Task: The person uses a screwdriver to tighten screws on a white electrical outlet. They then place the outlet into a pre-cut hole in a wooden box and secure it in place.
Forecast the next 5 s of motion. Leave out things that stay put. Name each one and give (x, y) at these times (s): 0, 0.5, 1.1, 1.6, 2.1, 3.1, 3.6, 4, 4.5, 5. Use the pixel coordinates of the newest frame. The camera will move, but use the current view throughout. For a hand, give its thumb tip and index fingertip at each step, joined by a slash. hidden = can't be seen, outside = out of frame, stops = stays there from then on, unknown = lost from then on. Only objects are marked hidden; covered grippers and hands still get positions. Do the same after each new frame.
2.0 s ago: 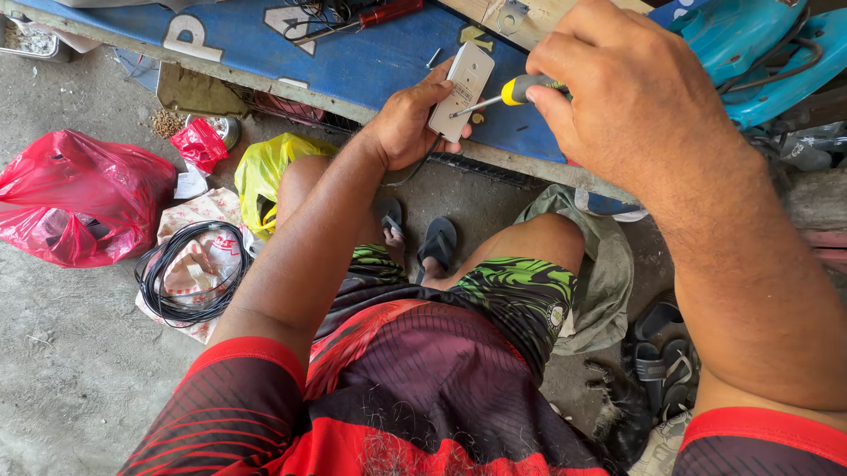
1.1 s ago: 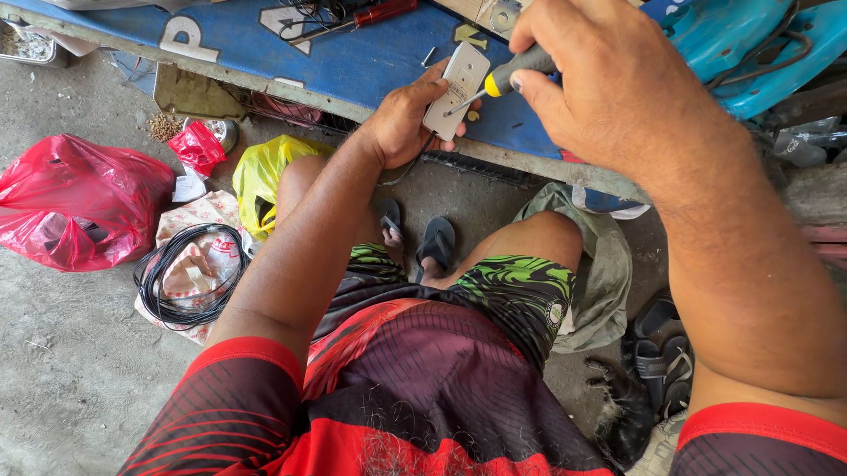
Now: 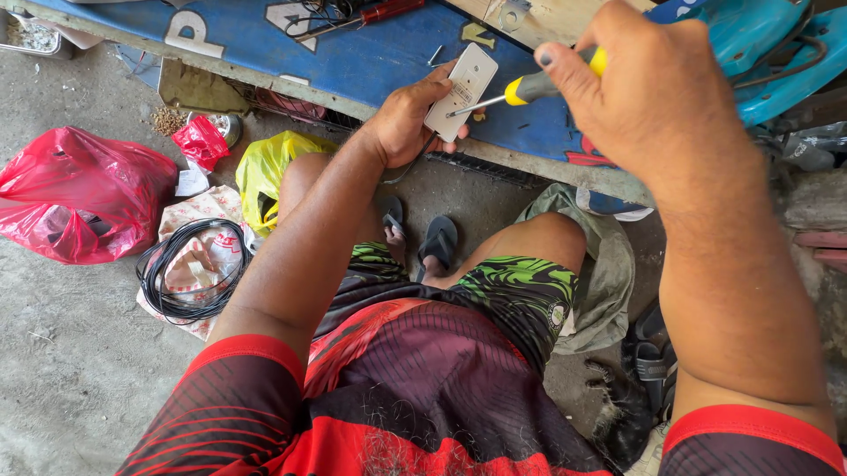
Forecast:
white electrical outlet: (462, 91) (455, 93) (459, 88) (450, 85) (447, 88) (447, 82) (451, 78) (449, 85) (441, 85) (440, 85)
yellow and gray screwdriver: (525, 89) (483, 103) (521, 118) (556, 103) (541, 97) stops
left hand: (445, 85)/(466, 59) (446, 81)/(470, 62) (441, 86)/(460, 51) (425, 80)/(461, 51) (421, 85)/(464, 61) (423, 76)/(462, 58) (428, 83)/(458, 56) (424, 83)/(459, 62) (449, 101)/(461, 79) (444, 102)/(459, 89)
right hand: (549, 60)/(585, 47) (483, 123)/(478, 92) (553, 156)/(545, 128) (567, 134)/(576, 125) (532, 141)/(541, 123) (525, 133)/(538, 114) (439, 117)/(444, 112) (459, 109)/(463, 104) (460, 113)/(463, 104) (452, 116)/(458, 100)

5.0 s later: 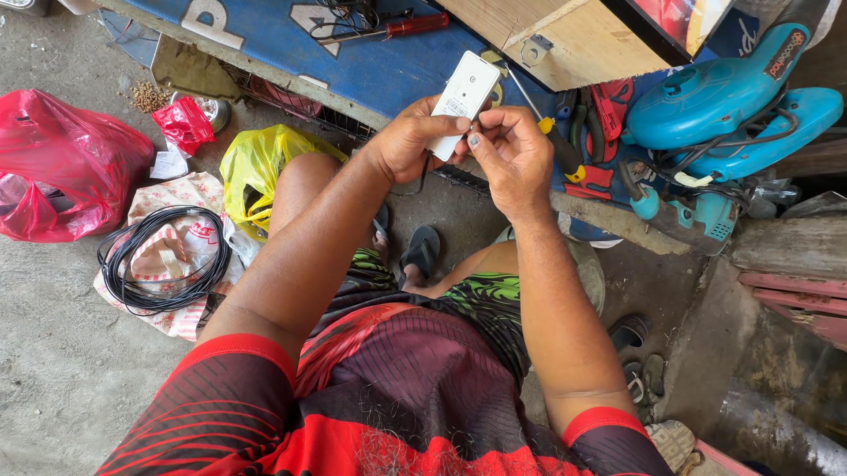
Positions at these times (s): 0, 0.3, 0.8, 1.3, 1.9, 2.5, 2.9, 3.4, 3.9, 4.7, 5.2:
white electrical outlet: (463, 104) (463, 105) (465, 107) (468, 108) (474, 112) (480, 116) (482, 118) (482, 118) (482, 130) stops
left hand: (466, 122)/(480, 111) (464, 122)/(481, 111) (465, 125)/(480, 116) (472, 130)/(483, 111) (476, 133)/(487, 108) (480, 154)/(493, 114) (480, 156)/(491, 113) (476, 148)/(492, 115) (484, 132)/(500, 131) stops
right hand: (472, 135)/(481, 122) (470, 135)/(474, 128) (469, 137)/(471, 126) (477, 141)/(481, 130) (516, 107)/(513, 93) (502, 102)/(513, 88) (504, 105)/(514, 91) (524, 126)/(525, 102) (529, 132)/(529, 121) (516, 142)/(522, 132) (510, 144)/(519, 136)

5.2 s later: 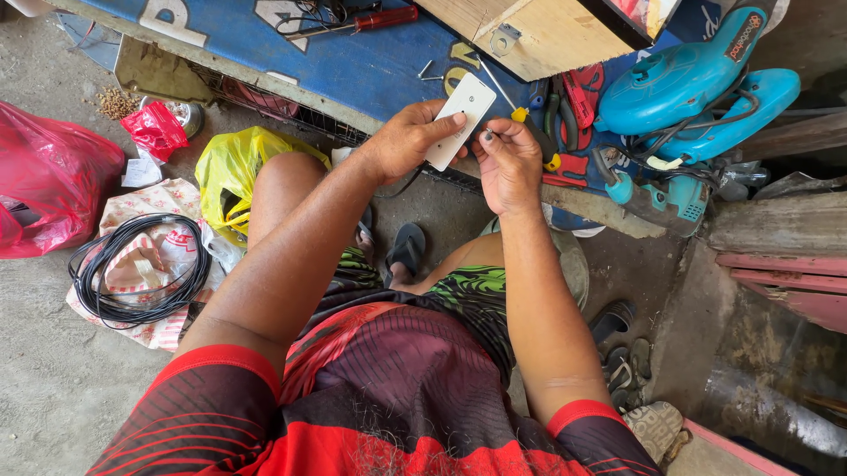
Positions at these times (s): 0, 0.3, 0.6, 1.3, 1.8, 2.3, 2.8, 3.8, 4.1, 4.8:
white electrical outlet: (459, 120) (459, 119) (461, 122) (462, 128) (457, 125) (456, 122) (455, 122) (438, 104) stops
yellow and gray screwdriver: (524, 119) (524, 119) (524, 119) (524, 119) (524, 119) (524, 119) (524, 119) (525, 129) (541, 140) (539, 172)
left hand: (463, 116)/(471, 123) (463, 115)/(471, 122) (464, 119)/(473, 127) (466, 133)/(475, 132) (463, 129)/(473, 123) (463, 125)/(472, 121) (461, 123)/(470, 121) (434, 99)/(453, 94) (413, 80)/(450, 93) (421, 83)/(445, 82)
right hand: (488, 134)/(496, 126) (484, 135)/(493, 127) (483, 135)/(492, 127) (493, 131)/(504, 123) (489, 119)/(497, 110) (484, 114)/(493, 102) (488, 112)/(495, 101) (521, 143)/(530, 117) (539, 150)/(551, 129) (548, 184)/(558, 170)

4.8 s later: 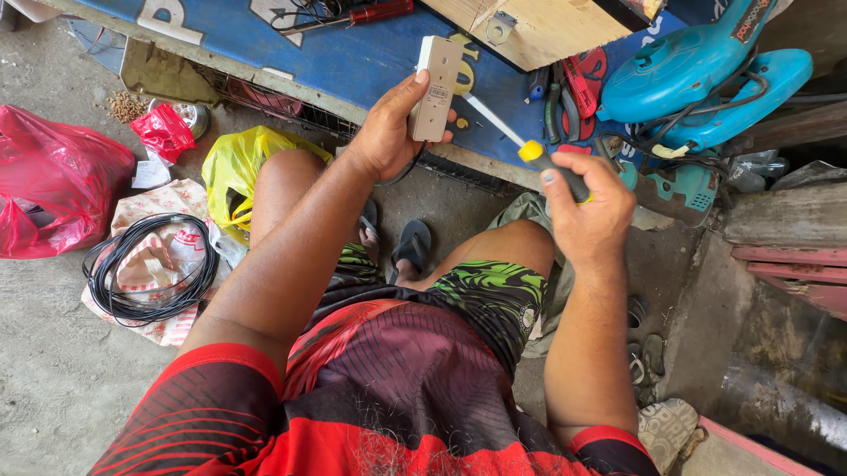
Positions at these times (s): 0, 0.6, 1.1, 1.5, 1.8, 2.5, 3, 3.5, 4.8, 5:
yellow and gray screwdriver: (537, 157) (508, 98) (526, 118) (526, 118) (526, 118) (526, 118) (538, 123) (532, 185) (507, 145) (511, 147)
left hand: (419, 74)/(445, 73) (415, 72)/(447, 83) (417, 72)/(449, 83) (412, 71)/(449, 80) (413, 71)/(449, 80) (413, 68)/(449, 82) (451, 107)/(442, 62) (451, 135)/(438, 61) (449, 140)/(432, 57) (448, 137)/(431, 54)
right hand: (551, 173)/(561, 157) (486, 123)/(495, 122) (465, 118)/(460, 118) (436, 115)/(435, 111) (436, 119)/(436, 115) (502, 119)/(506, 104) (543, 148)/(554, 122) (550, 208)/(555, 182) (517, 155)/(544, 133) (520, 172)/(552, 138)

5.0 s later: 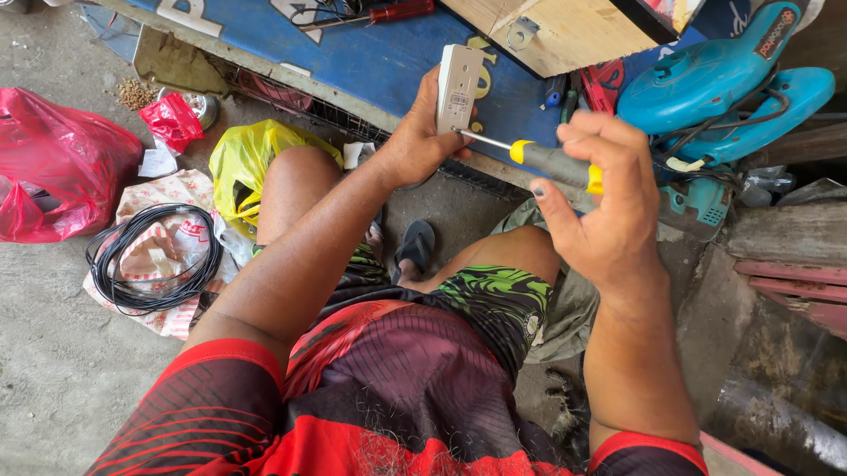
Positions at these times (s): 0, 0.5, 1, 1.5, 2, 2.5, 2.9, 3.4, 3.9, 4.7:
yellow and gray screwdriver: (531, 155) (532, 153) (521, 148) (524, 136) (516, 141) (529, 138) (527, 139) (525, 133) (521, 141) (529, 137)
right hand: (537, 179)/(573, 147) (539, 155)/(588, 137) (526, 178)/(556, 137) (529, 135)/(582, 115) (516, 148)/(556, 117) (542, 142)/(583, 122) (537, 139)/(576, 118) (538, 117)/(583, 108) (532, 139)/(572, 119) (537, 139)/(571, 113)

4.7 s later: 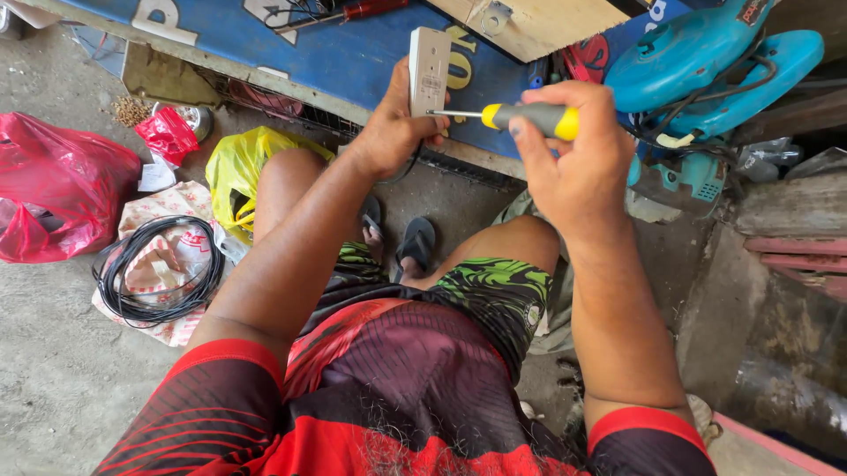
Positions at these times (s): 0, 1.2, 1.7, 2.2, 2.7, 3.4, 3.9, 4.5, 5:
yellow and gray screwdriver: (503, 116) (503, 114) (487, 126) (502, 123) (503, 117) (498, 125) (502, 144) stops
left hand: (440, 125)/(423, 52) (444, 129)/(424, 55) (442, 129)/(425, 56) (441, 129)/(426, 55) (444, 128)/(424, 55) (443, 124)/(430, 52) (393, 67)/(431, 66) stops
right hand: (513, 119)/(545, 89) (507, 107)/(554, 77) (500, 147)/(526, 107) (509, 119)/(552, 91) (509, 102)/(553, 77) (499, 133)/(536, 106) (514, 160)/(557, 139) (520, 159)/(565, 139) (522, 158)/(568, 139)

